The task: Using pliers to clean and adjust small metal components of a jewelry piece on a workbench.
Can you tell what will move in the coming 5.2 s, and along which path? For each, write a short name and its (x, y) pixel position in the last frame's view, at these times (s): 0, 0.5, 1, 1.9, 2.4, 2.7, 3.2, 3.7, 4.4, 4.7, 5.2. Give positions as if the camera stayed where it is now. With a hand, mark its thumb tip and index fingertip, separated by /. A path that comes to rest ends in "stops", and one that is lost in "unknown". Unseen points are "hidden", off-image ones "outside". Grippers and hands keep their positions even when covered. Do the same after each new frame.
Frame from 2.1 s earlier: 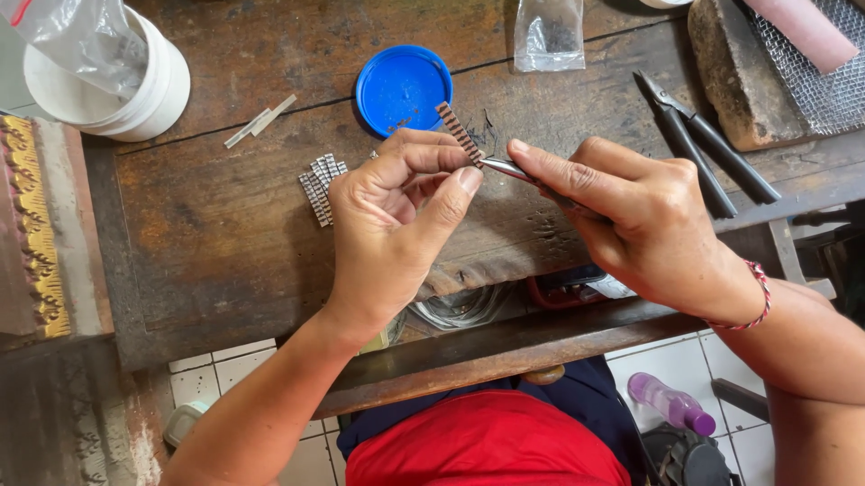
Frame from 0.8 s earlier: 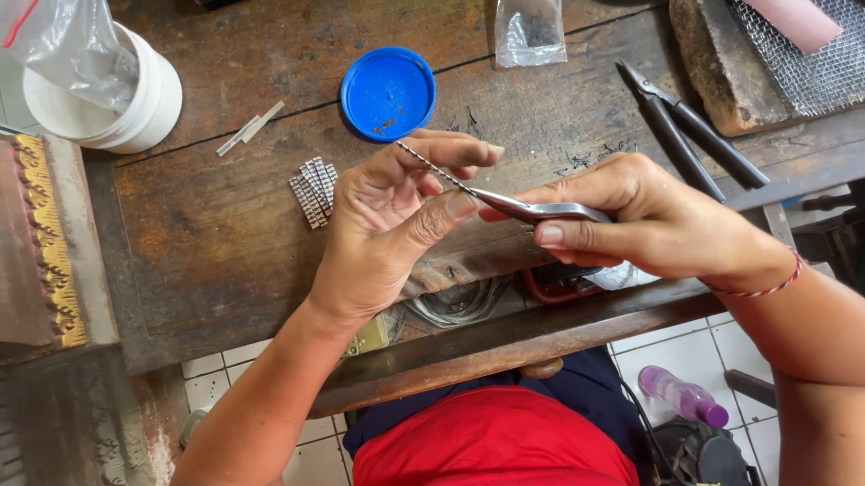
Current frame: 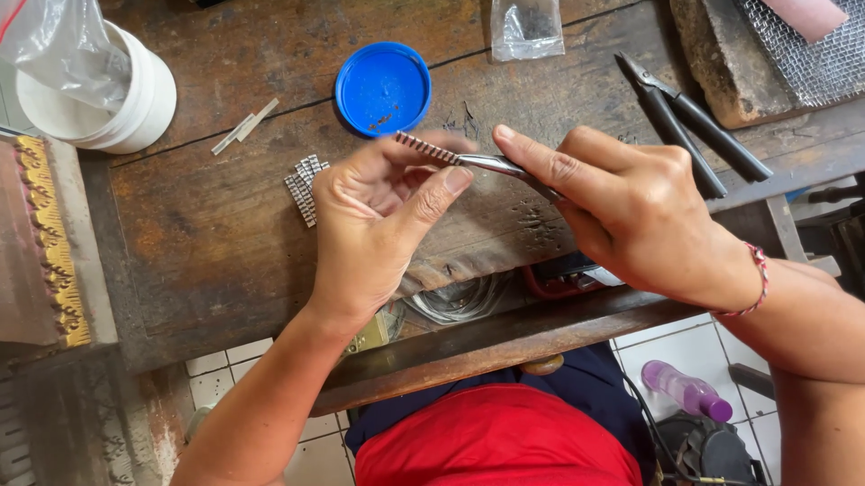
needle-nose pliers: (516, 171) (513, 170) (547, 123) (545, 218) (537, 213) (530, 205) (529, 201) (527, 196) (522, 197) stops
patterned silver strip: (428, 149) (429, 142) (386, 165) (368, 188) (368, 188) (368, 188) (368, 188) (368, 188) (368, 188) (366, 183) (334, 170)
left hand: (467, 177)/(457, 165) (426, 151)/(417, 149) (389, 180)/(385, 185) (262, 107)/(330, 158) (300, 116)/(345, 168) (315, 122)/(354, 165) (324, 125)/(352, 176) (326, 140)/(349, 190) (337, 150)/(350, 200) (327, 160)/(345, 208) (321, 135)/(333, 153)
right hand: (555, 171)/(507, 136) (564, 165)/(496, 136) (592, 113)/(535, 89) (570, 223)/(527, 176) (548, 206)/(516, 173) (543, 190)/(510, 169) (543, 177)/(507, 167) (530, 184)/(506, 163) (526, 179)/(502, 162) (524, 181)/(496, 163) (532, 173)/(496, 169)

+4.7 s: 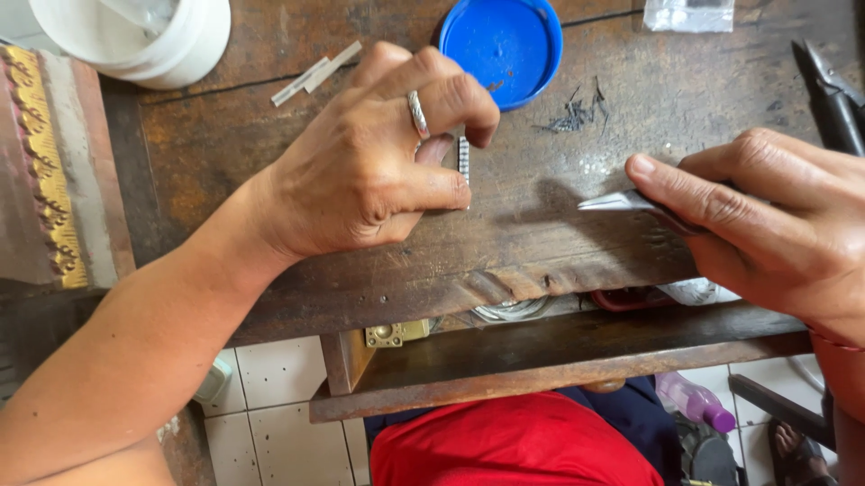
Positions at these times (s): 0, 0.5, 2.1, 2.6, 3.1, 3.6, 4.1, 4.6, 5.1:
needle-nose pliers: (649, 207) (657, 213) (864, 48) (825, 53) (791, 57) (785, 73) (794, 68) outside outside
patterned silver strip: (464, 167) (427, 148) (411, 137) stops
plain silver strip: (333, 66) (333, 66) (333, 66) (330, 55) (371, 48) (489, 208) stops
left hand: (427, 134)/(440, 197) (429, 102)/(435, 126) outside (340, 52)/(327, 33) (374, 64)/(372, 10) (360, 40)/(402, 31) (351, 6)/outside (639, 392)/(609, 388) (601, 365)/(593, 367)
right hand: (660, 188)/(632, 162) (686, 183)/(639, 171) (800, 99)/outside unknown

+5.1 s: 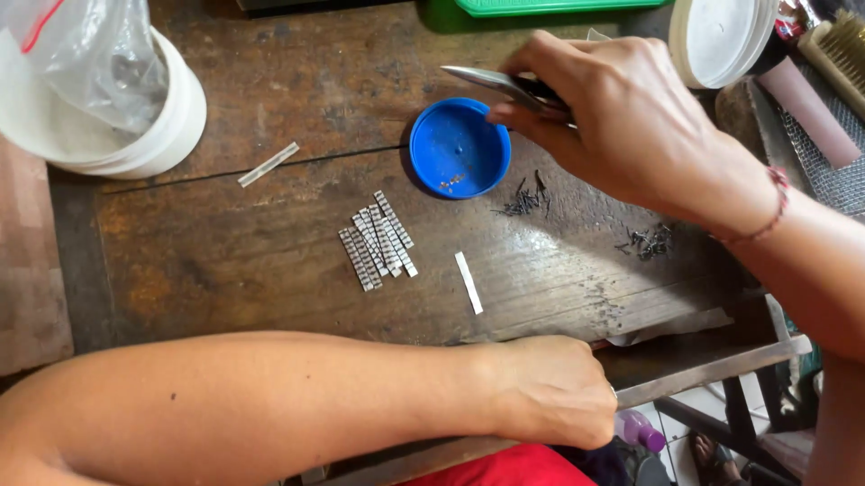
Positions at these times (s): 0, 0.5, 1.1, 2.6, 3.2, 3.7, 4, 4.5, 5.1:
needle-nose pliers: (520, 90) (496, 99) (524, 120) (610, 348) (608, 345) (597, 361) (588, 357) (785, 188) (754, 189)
blue plastic lid: (459, 147) (457, 149) (474, 144) (575, 254) (579, 248) (577, 265) (575, 264) (635, 191) (624, 191)
left hand: (567, 413)/(561, 416) (577, 422)/(568, 428) (577, 420)/(567, 425) (574, 393)/(560, 415) (580, 396)/(567, 413) (580, 402)/(554, 412) (576, 400)/(556, 408) (564, 407)/(554, 417) (564, 403)/(551, 412)
right hand: (492, 118)/(518, 83) (481, 120)/(502, 92) (514, 105)/(527, 108) (614, 294)/(624, 290) (615, 283)/(626, 287) (620, 296)/(630, 311) (617, 312)/(621, 314) (687, 173)/(728, 188) (677, 174)/(710, 189)

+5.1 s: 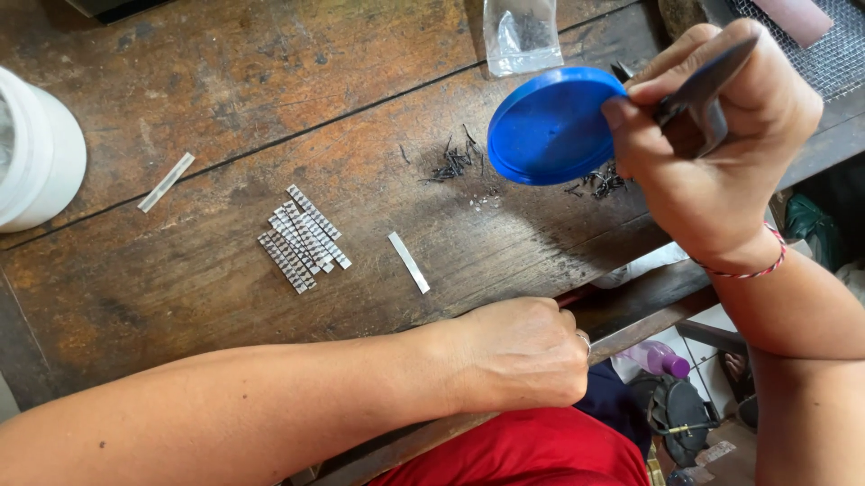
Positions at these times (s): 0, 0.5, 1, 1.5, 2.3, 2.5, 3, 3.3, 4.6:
needle-nose pliers: (696, 92) (581, 249) (612, 224) (595, 252) (669, 159) (635, 240) (588, 264) (657, 185) (500, 53)
blue plastic lid: (557, 126) (513, 179) (524, 170) (521, 180) (552, 139) (551, 161) (525, 187) (551, 150) (351, 61)
left hand: (552, 359)/(540, 370) (550, 364)/(541, 379) (551, 363)/(542, 373) (554, 362)/(543, 374) (551, 361)/(541, 369) (548, 358)/(538, 370) (549, 355)/(541, 370) (553, 364)/(544, 372) (555, 378)/(547, 382)
right hand: (611, 93)/(647, 103) (583, 195)/(578, 197) (571, 179)/(599, 183) (571, 195)/(597, 197) (599, 113)/(637, 135) (597, 170)/(628, 181) (586, 238)/(588, 210) (597, 134)/(632, 147) (461, 92)/(503, 85)

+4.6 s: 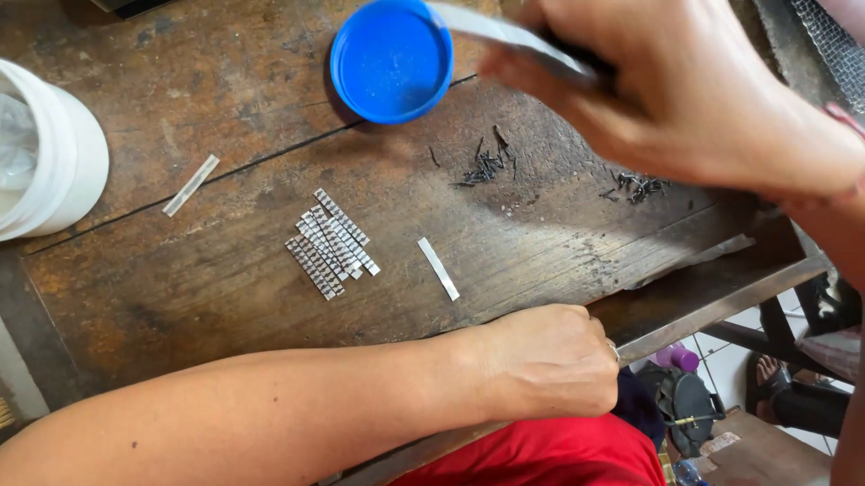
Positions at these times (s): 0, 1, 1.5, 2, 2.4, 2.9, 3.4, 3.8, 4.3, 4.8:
needle-nose pliers: (547, 51) (609, 222) (613, 244) (562, 222) (564, 244) (558, 228) (545, 238) (565, 250) (653, 169) (772, 70)
right hand: (504, 93)/(548, 85) (600, 185)/(562, 191) (598, 224)/(567, 208) (545, 185)/(534, 195) (553, 197)/(537, 205) (549, 182)/(529, 197) (545, 181)/(522, 206) (558, 202)/(535, 212) (596, 142)/(578, 159) (835, 84)/(688, 80)

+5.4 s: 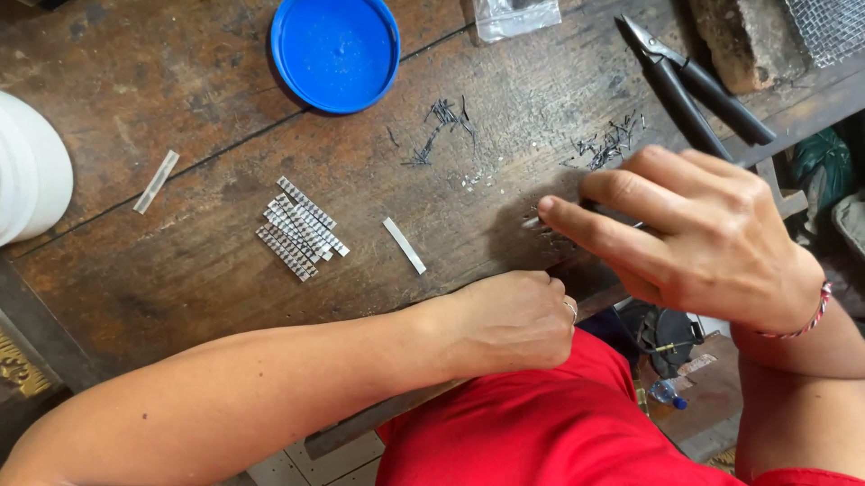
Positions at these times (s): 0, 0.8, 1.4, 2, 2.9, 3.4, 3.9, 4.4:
needle-nose pliers: (601, 212) (569, 182) (592, 168) (578, 183) (578, 194) (578, 187) (566, 187) (561, 182)
left hand: (552, 328)/(545, 332) (552, 326)/(548, 333) (580, 340)/(555, 350) (496, 274)/(466, 197) (504, 292)/(465, 220) (494, 287)/(481, 210) (495, 268)/(465, 184) (489, 256)/(449, 176)
right hand: (596, 223)/(546, 198) (557, 189)/(525, 172) (584, 173)/(546, 169) (549, 176)/(525, 174) (566, 192)/(524, 184) (559, 192)/(521, 179) (542, 189)/(518, 186) (535, 189)/(519, 180)

